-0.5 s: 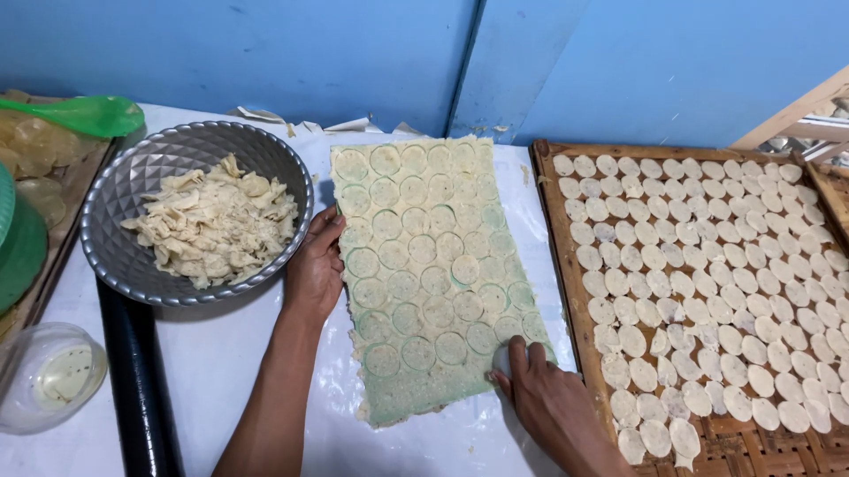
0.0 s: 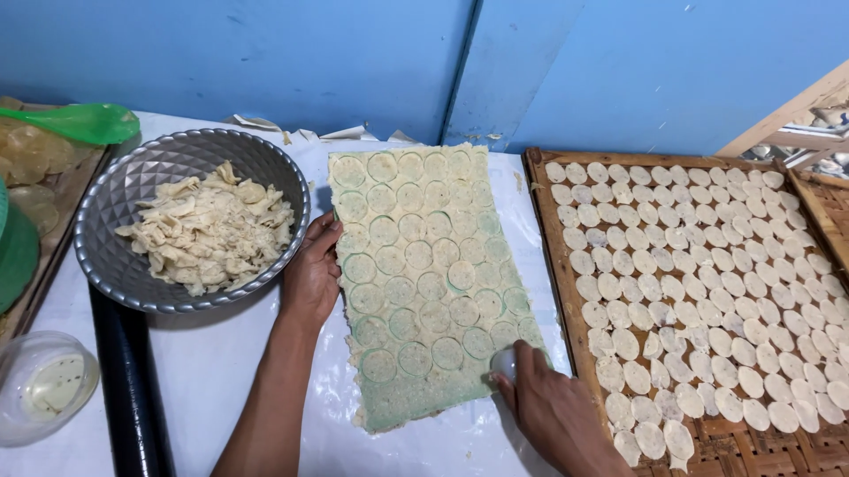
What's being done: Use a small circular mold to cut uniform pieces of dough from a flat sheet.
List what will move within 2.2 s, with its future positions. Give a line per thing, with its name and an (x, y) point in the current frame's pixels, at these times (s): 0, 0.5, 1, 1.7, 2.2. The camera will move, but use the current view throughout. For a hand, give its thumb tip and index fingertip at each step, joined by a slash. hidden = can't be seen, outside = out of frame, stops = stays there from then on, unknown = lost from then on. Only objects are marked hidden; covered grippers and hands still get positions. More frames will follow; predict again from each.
small circular mold: (505, 363) (476, 378) (475, 378) (443, 389) (439, 393)
right hand: (492, 372)/(515, 365) (458, 389)/(490, 375) (461, 388)/(483, 372) (432, 408)/(453, 376) (423, 410)/(450, 374)

